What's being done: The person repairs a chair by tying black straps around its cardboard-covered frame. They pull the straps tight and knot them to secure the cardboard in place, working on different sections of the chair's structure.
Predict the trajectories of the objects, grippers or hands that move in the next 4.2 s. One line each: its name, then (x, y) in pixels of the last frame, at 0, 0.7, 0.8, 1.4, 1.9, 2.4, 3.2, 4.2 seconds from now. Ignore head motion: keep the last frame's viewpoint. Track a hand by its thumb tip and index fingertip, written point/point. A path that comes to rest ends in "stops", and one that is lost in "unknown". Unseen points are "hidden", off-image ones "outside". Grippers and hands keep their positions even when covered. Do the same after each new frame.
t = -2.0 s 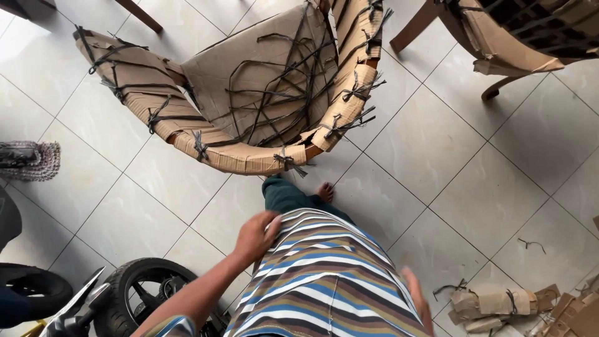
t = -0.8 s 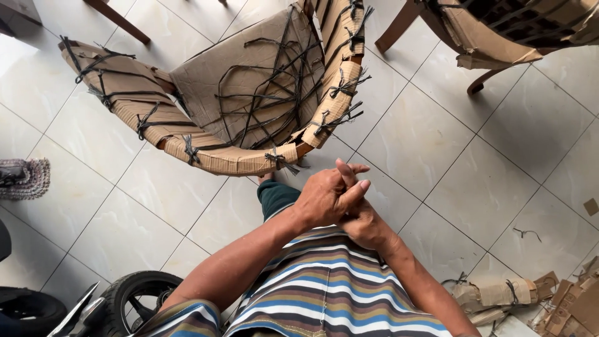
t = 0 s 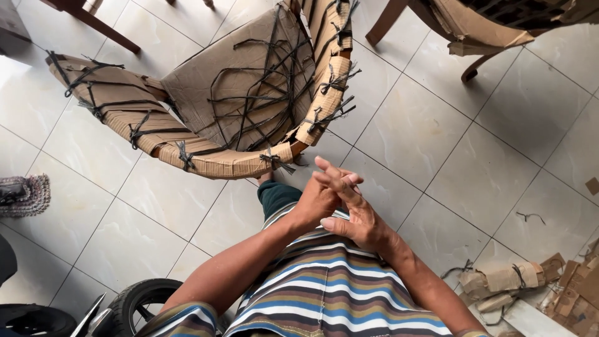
left hand: (357, 176)/(360, 179) (361, 207)/(375, 173) (367, 224)/(373, 203) (385, 214)/(374, 215) (391, 231)/(375, 217) (417, 217)/(406, 235) (425, 112)/(428, 101) (287, 52)/(307, 48)
right hand: (321, 227)/(319, 170) (331, 186)/(324, 180) (334, 187)/(324, 182) (376, 172)/(350, 167) (356, 188)/(344, 186) (378, 184)/(363, 166) (388, 74)/(358, 82) (286, 103)/(301, 84)

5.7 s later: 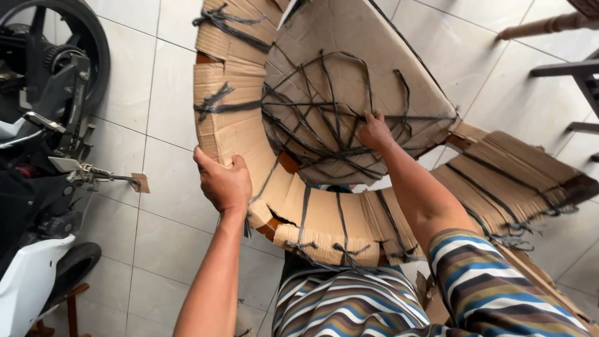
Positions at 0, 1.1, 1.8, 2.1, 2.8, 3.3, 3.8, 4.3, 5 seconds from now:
black plastic strap: (369, 98) (386, 226) (423, 262) (407, 250) (385, 235) (357, 286) (370, 247) (303, 166) hidden
left hand: (236, 160)/(201, 149) (256, 176)/(218, 160) (279, 272)/(271, 280) (233, 262)/(229, 268) (269, 277)/(271, 272) (318, 287)/(323, 286) (270, 255)/(272, 255) (209, 201)/(213, 204) (244, 148)/(255, 152)
right hand: (360, 128)/(362, 114) (403, 245)/(385, 221) (560, 249)/(574, 242) (590, 236)/outside (511, 240)/(534, 222) (364, 290)/(361, 287) (389, 245)/(388, 244) (335, 140)/(335, 140) (261, 137)/(262, 142)

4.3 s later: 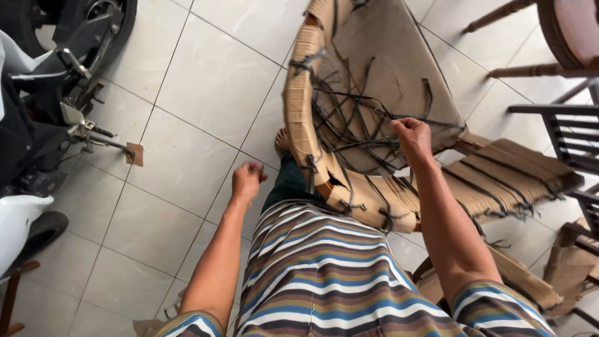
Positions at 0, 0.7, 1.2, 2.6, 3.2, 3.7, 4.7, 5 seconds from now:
black plastic strap: (360, 144) hidden hidden (335, 125) (301, 116) (298, 112) (288, 119) (293, 118)
left hand: (260, 167)/(262, 170) (291, 126)/(299, 131) (295, 109)/(302, 111) (291, 104)/(293, 109) (300, 114)/(308, 109) (298, 113)/(301, 124) (280, 95)/(281, 87) (292, 127)/(288, 121)
right hand: (393, 124)/(391, 125) (309, 118)/(308, 123) (310, 126)/(311, 132) (363, 126)/(363, 129) (300, 120)/(306, 120) (302, 111)/(306, 99) (293, 123)/(294, 120) (297, 121)/(297, 120)

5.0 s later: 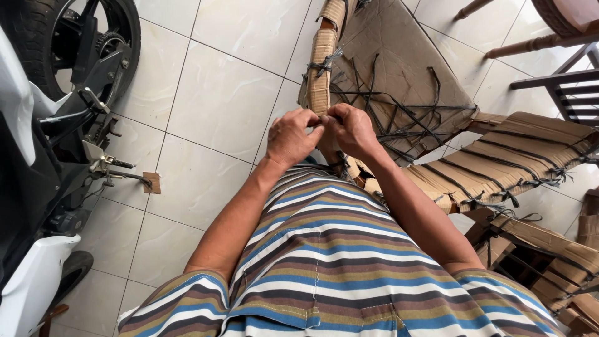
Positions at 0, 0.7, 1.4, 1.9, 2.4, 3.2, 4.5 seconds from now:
black plastic strap: (321, 119) (322, 120) (339, 113) (331, 109) (328, 104) (321, 105) (320, 113)
left hand: (322, 127)/(317, 122) (308, 125)/(306, 131) (326, 105)/(325, 111) (336, 112)/(334, 109) (329, 110)/(329, 108) (319, 112)/(311, 92) (316, 116)/(319, 94)
right hand: (326, 121)/(325, 120) (341, 114)/(341, 113) (358, 107)/(359, 115) (336, 103)/(336, 105) (332, 107)/(329, 104) (327, 112)/(327, 108) (326, 118)/(326, 116)

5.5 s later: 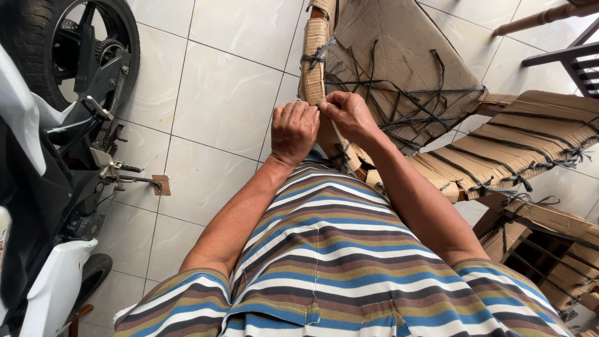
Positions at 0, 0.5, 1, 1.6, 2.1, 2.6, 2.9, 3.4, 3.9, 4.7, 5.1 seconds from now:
black plastic strap: hidden hidden hidden hidden hidden hidden hidden (364, 101) (380, 79) (374, 77) (415, 88)
left hand: (318, 111)/(315, 111) (310, 115)/(307, 120) (309, 122)/(307, 121) (318, 117)/(318, 115) (315, 119)/(314, 117) (322, 89)/(305, 66) (323, 71)/(299, 37) (319, 68)/(299, 37) (321, 70)/(301, 40) (384, 72)/(387, 90) (407, 106)/(402, 117)
right hand: (320, 108)/(320, 110) (324, 109)/(326, 109) (327, 111)/(329, 113) (327, 112)/(328, 115) (330, 108)/(330, 114) (336, 110)/(334, 116) (340, 109)/(336, 111) (358, 109)/(362, 103) (383, 81)/(379, 77) (377, 127)/(372, 112) (417, 85)/(394, 81)

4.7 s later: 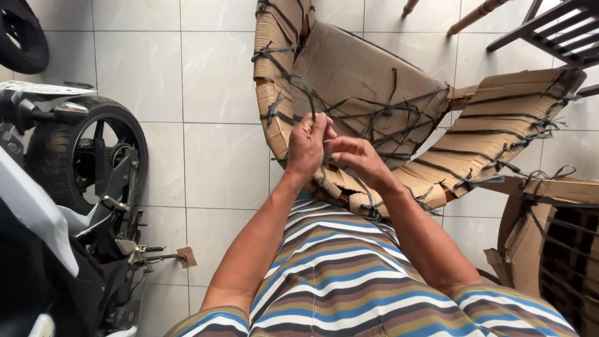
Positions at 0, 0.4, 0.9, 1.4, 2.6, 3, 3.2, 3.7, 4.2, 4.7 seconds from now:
black plastic strap: (314, 117) (345, 117) (302, 154) (283, 149) (342, 169) (343, 174) (348, 180) (346, 179) (209, 180) (197, 177)
left hand: (320, 111)/(330, 124) (346, 133)/(350, 142) (282, 107)/(296, 123) (152, 136)/(172, 138) (151, 164)/(172, 164) (180, 171)/(191, 168) (192, 177)/(199, 176) (215, 154)/(216, 164) (205, 164)/(219, 169) (168, 165)/(168, 172)
right hand: (330, 158)/(323, 146) (341, 117)/(325, 118) (310, 146)/(295, 151) (373, 129)/(375, 144) (490, 150)/(476, 164) (515, 166)/(499, 177) (515, 170)/(500, 180) (497, 183)/(503, 180) (217, 194)/(214, 167) (213, 182)/(215, 179)

